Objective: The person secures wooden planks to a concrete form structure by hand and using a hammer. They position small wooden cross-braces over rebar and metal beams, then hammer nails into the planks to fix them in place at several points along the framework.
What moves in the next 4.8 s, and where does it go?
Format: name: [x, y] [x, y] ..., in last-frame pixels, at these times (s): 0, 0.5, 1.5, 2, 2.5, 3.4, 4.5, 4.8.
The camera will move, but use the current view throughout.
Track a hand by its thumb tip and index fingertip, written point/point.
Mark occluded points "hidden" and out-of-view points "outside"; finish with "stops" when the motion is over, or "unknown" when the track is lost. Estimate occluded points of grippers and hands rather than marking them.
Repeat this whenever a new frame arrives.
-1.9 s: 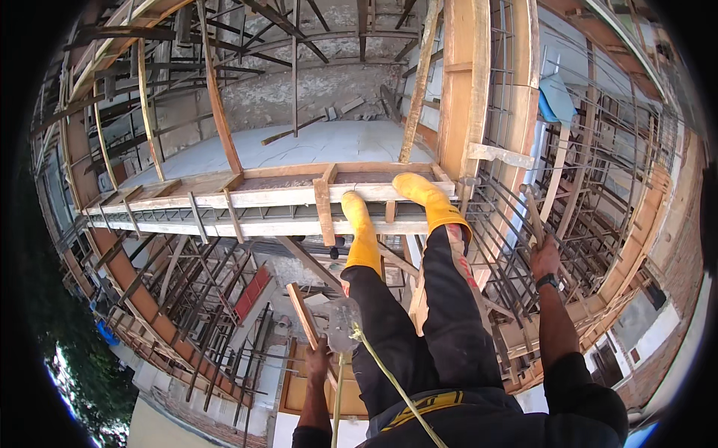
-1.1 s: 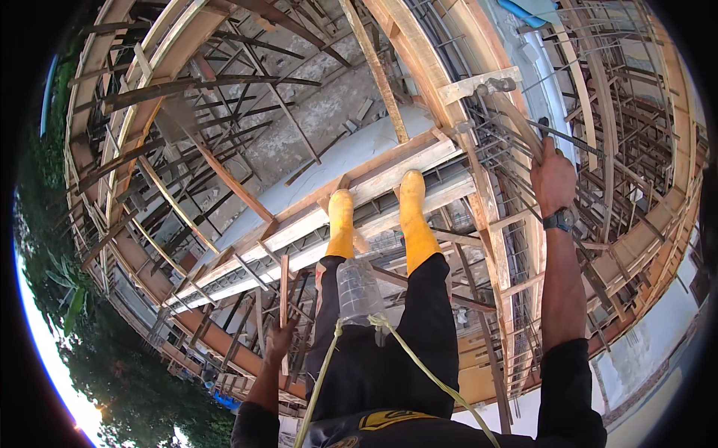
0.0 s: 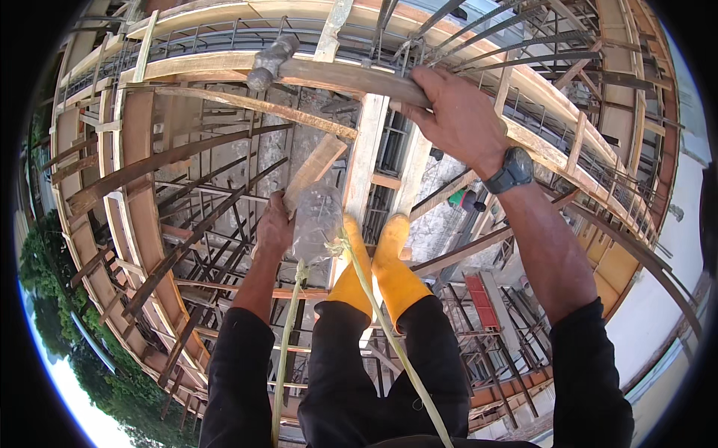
hammer with wooden handle: [337, 76] [452, 193] [459, 136] [467, 133] [459, 131] [452, 149] stops
short flat wooden plank: [311, 174] [368, 142] [396, 130] [397, 125] [392, 129] stops
left hand: [301, 210]/[284, 197] [366, 152]/[360, 132] [376, 131]/[361, 111] [347, 119]/[342, 106] [340, 119]/[337, 116] [367, 230]/[364, 224] [372, 245]/[373, 236] [372, 219]/[375, 212]
right hand: [403, 102]/[414, 82] [444, 216]/[449, 226] [441, 159]/[445, 159] [441, 149]/[446, 145] [437, 147]/[441, 147] [438, 171]/[441, 171] [433, 174]/[436, 174] [434, 173]/[435, 173]

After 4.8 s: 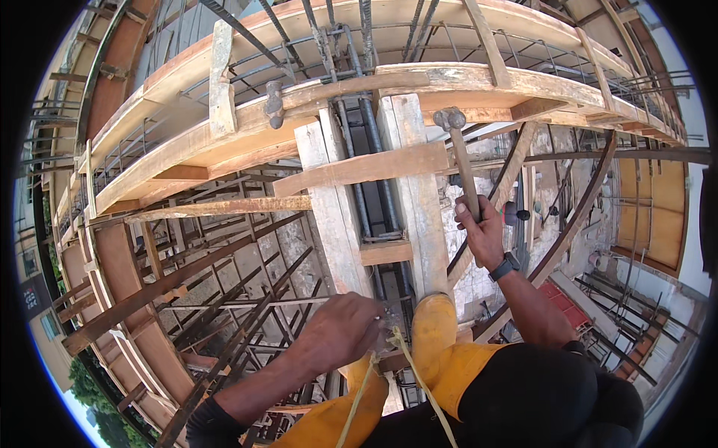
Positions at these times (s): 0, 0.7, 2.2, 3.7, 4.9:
hammer with wooden handle: [461, 159] [469, 184] [473, 187] [474, 183] [470, 183]
left hand: [378, 330]/[380, 316] [419, 156]/[416, 152] [423, 164]/[418, 157] [379, 180]/[375, 149] [376, 166]/[373, 146]
right hand: [458, 207]/[459, 205] [467, 236]/[466, 235] [487, 241]/[485, 245] [487, 235]/[480, 248] [483, 237]/[478, 250]

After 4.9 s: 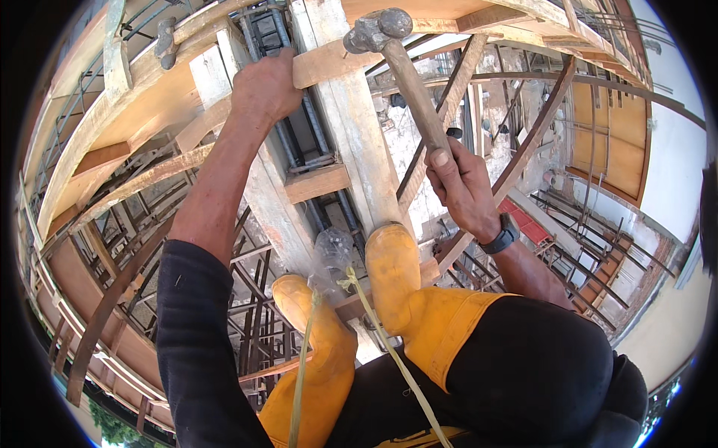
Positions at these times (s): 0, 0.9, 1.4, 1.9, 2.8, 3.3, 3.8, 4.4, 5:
hammer with wooden handle: [411, 85] [417, 82] [478, 34] [639, 138] [548, 122] [403, 80] [393, 92] [414, 89] [401, 86]
short flat wooden plank: [280, 78] [284, 82] [272, 89] [266, 94] [284, 83] [278, 86] [250, 95] [258, 92] [258, 92]
left hand: [292, 86]/[286, 64] [298, 86]/[294, 67] [291, 90]/[289, 70] [285, 95]/[284, 73] [301, 87]/[301, 67] [296, 88]/[294, 68] [289, 89]/[279, 62] [361, 270]/[352, 248] [364, 277]/[361, 262]
right hand: [437, 151]/[431, 167] [441, 138]/[444, 151] [494, 124]/[470, 147] [605, 190]/[522, 131] [504, 166]/[470, 144] [435, 118]/[435, 149] [425, 129]/[430, 164] [429, 126]/[431, 147] [408, 130]/[414, 143]

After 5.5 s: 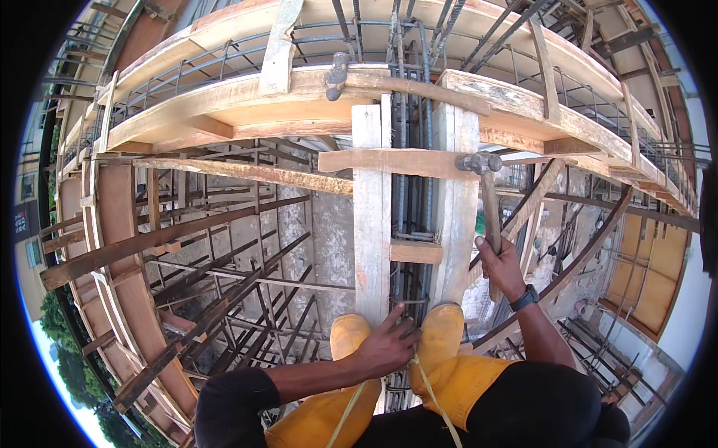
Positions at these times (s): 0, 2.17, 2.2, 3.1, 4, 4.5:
hammer with wooden handle: [489, 207] [455, 187] [453, 187] [418, 178] [507, 163] [553, 223]
left hand: [402, 355]/[404, 347] [366, 155]/[363, 149] [367, 156]/[364, 149] [371, 169]/[359, 153] [343, 136]/[350, 147] [350, 134]/[357, 148]
right hand: [478, 239]/[481, 249] [466, 229]/[465, 242] [465, 231]/[465, 242] [436, 235]/[450, 232] [472, 259]/[469, 242] [492, 254]/[479, 232]

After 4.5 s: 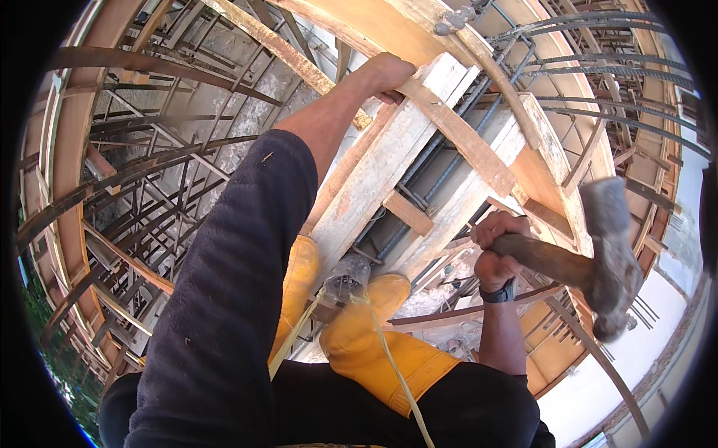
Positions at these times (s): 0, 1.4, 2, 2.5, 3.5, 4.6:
hammer with wooden handle: [567, 263] [522, 142] [548, 230] [466, 143] [494, 179] [458, 169]
right hand: [513, 258]/[493, 232] [520, 196]/[487, 213] [515, 251]/[484, 222] [477, 185]/[460, 207] [483, 211]/[457, 223] [460, 208]/[482, 205]

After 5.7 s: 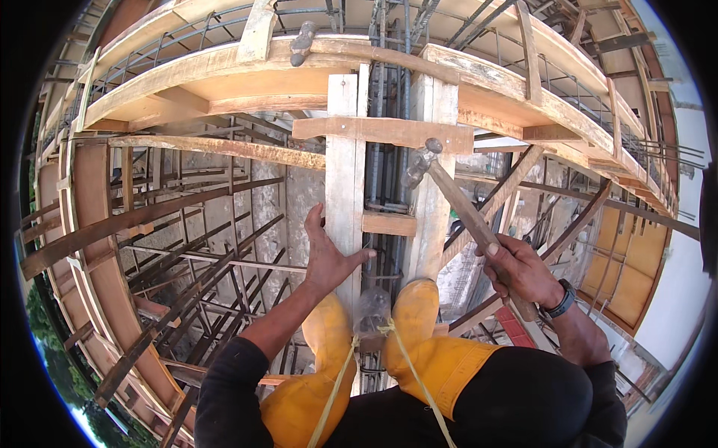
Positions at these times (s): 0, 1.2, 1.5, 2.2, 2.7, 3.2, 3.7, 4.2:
hammer with wooden handle: [462, 207] [475, 184] [472, 185] [463, 184] [458, 224] [454, 214] [458, 215] [454, 237]
right hand: [490, 246]/[482, 257] [499, 222]/[495, 247] [499, 219]/[501, 247] [488, 223]/[490, 250] [485, 243]/[494, 269] [479, 251]/[484, 272] [480, 245]/[495, 269] [474, 262]/[488, 283]

